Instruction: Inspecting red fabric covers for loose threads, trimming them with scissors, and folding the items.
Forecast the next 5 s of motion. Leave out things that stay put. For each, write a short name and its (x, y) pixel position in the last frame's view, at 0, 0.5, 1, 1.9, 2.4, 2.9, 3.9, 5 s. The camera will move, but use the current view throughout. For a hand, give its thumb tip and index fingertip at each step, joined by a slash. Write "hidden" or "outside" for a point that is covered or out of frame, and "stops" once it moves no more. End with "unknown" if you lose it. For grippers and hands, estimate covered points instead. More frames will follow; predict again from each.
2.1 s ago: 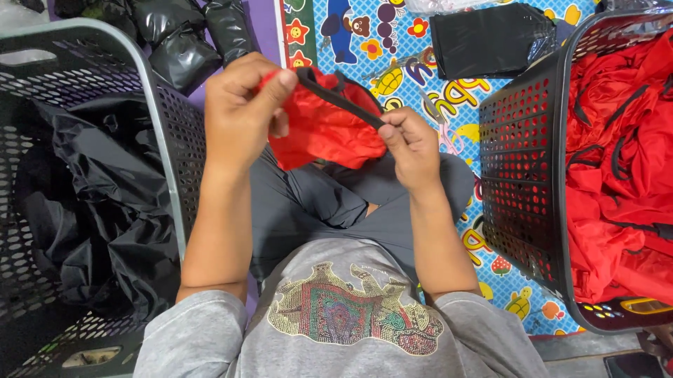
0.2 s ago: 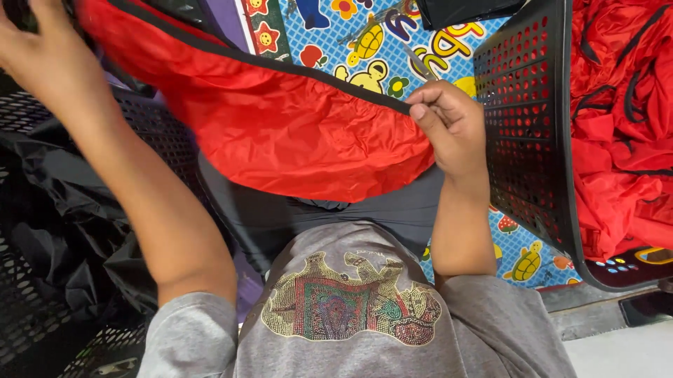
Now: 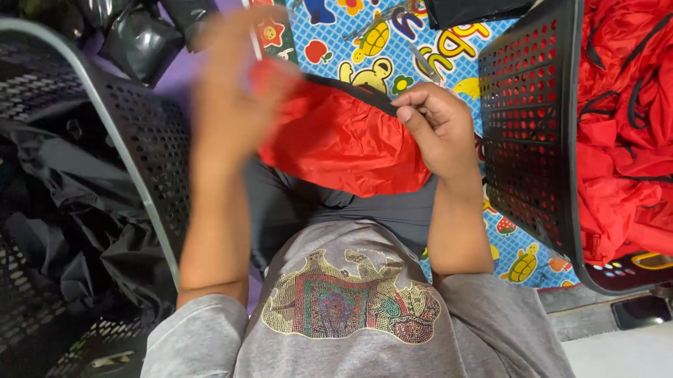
red fabric cover with black elastic trim: (342, 136) (362, 155) (348, 133) (333, 132) (321, 109) (323, 124) (335, 140) (325, 137)
pink-handled scissors: (426, 66) (426, 66) (426, 66) (446, 81) (420, 129) (346, 149) (359, 161) (367, 155)
left hand: (284, 69)/(274, 18) (368, 118)/(362, 108) (292, 98)/(283, 93) (301, 101)/(290, 95) (287, 93)/(284, 98) (290, 104)/(292, 115) (300, 109)/(287, 104) (308, 112)/(285, 114)
right hand: (402, 113)/(398, 107) (393, 116)/(392, 110) (495, 84)/(489, 80) (448, 111)/(457, 105) (421, 160)/(439, 146) (378, 173)/(388, 157) (396, 186)/(409, 170) (415, 180)/(424, 164)

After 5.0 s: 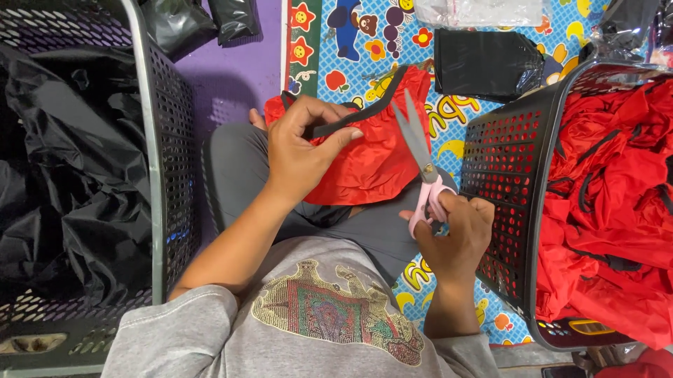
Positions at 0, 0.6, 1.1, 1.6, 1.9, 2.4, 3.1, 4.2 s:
red fabric cover with black elastic trim: (366, 152) (362, 139) (360, 150) (358, 155) (360, 155) (361, 161) (362, 163) (348, 175)
pink-handled scissors: (428, 170) (409, 189) (406, 189) (412, 187) (431, 187) (449, 183) (427, 182) (429, 196)
left hand: (357, 128)/(338, 124) (338, 117)/(335, 151) (330, 124)/(332, 159) (332, 125)/(332, 157) (331, 123)/(330, 154) (351, 133)/(331, 132) (345, 126)/(336, 133) (354, 146)/(340, 159)
right hand: (422, 210)/(435, 197) (405, 225)/(420, 218) (412, 230)/(421, 222) (431, 222)/(434, 215) (440, 220)/(443, 214) (448, 226)/(451, 212) (435, 224)/(439, 205) (461, 242)/(459, 217)

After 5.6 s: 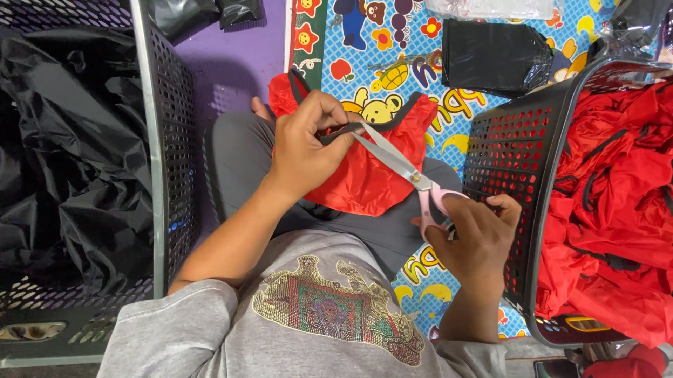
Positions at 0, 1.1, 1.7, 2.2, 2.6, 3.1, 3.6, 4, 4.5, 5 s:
red fabric cover with black elastic trim: (363, 166) (364, 168) (365, 131) (364, 127) (363, 142) (359, 155) (359, 155) (357, 142) (357, 134) (358, 147)
pink-handled scissors: (415, 177) (410, 169) (449, 172) (403, 181) (408, 176) (409, 173) (415, 172) (412, 178) (403, 177) (434, 177)
left hand: (358, 125)/(340, 121) (351, 132)/(339, 121) (331, 111)/(325, 130) (330, 106)/(327, 138) (335, 114)/(331, 132) (338, 115)/(332, 129) (338, 115)/(331, 127) (334, 108)/(332, 128) (333, 108)/(332, 133) (347, 116)/(341, 111)
right hand: (434, 214)/(439, 202) (431, 200)/(435, 194) (443, 218)/(448, 204) (415, 213)/(422, 207) (426, 205)/(434, 197) (429, 199)/(436, 193) (432, 198)/(438, 194) (427, 208)/(434, 201) (421, 208)/(425, 201) (437, 212)/(443, 204)

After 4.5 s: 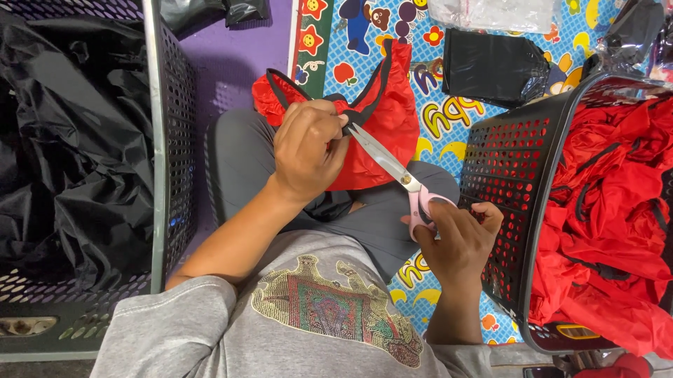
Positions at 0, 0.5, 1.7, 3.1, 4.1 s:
red fabric cover with black elastic trim: (366, 134) (365, 147) (371, 152) (371, 154) (378, 208)
pink-handled scissors: (406, 180) (436, 180) (412, 169) (471, 161) hidden
left hand: (343, 107)/(342, 133) (356, 116)/(351, 111) (352, 129)/(356, 112) (345, 110)/(347, 99) (349, 141)/(365, 132)
right hand: (422, 211)/(427, 204) (438, 215)/(445, 207) (426, 204)/(433, 193) (453, 180)/(462, 181) (449, 167)/(448, 163)

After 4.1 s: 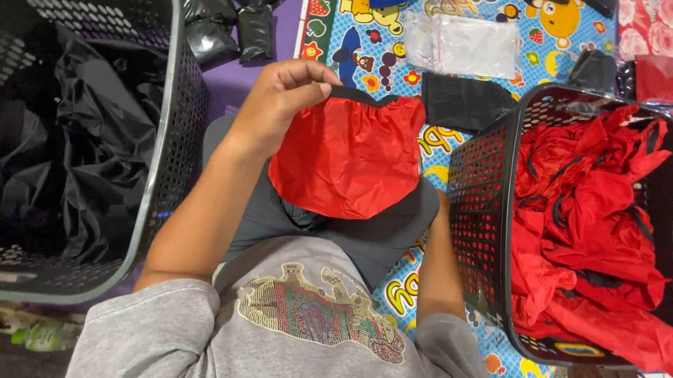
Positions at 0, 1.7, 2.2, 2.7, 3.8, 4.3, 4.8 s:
red fabric cover with black elastic trim: (349, 154) (430, 105) (414, 99) (391, 98) (330, 94) (328, 103) (325, 102)
left hand: (323, 91)/(336, 86) (283, 87)/(272, 79) (255, 76)/(251, 53) (234, 81)/(223, 69) (211, 72)/(209, 57) (219, 90)/(221, 85) (228, 86)/(224, 88)

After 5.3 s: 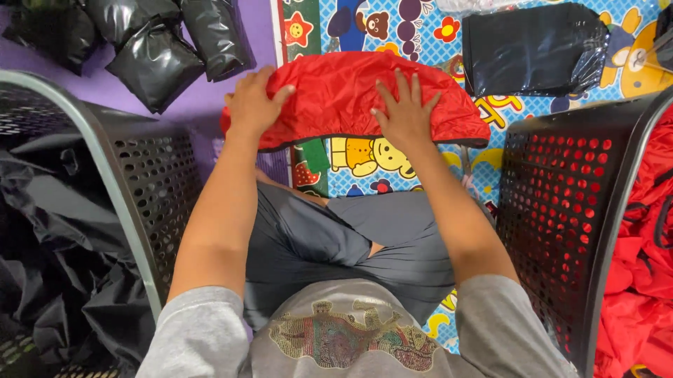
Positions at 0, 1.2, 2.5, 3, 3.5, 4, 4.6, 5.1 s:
red fabric cover with black elastic trim: (347, 99) (364, 80) (361, 89) (361, 94) (358, 102) (358, 92) (358, 89) (357, 78)
left hand: (286, 87)/(268, 70) (267, 60)/(269, 45) (257, 113)/(247, 89) (253, 116)/(258, 84) (248, 122)/(242, 114) (319, 113)/(313, 78) (324, 103)/(322, 69) (340, 104)/(346, 73)
right hand: (376, 108)/(383, 80) (399, 76)/(408, 58) (369, 91)/(381, 65) (349, 112)/(357, 74) (352, 102)/(362, 76) (399, 86)/(412, 63) (396, 90)/(407, 66) (410, 81)/(416, 64)

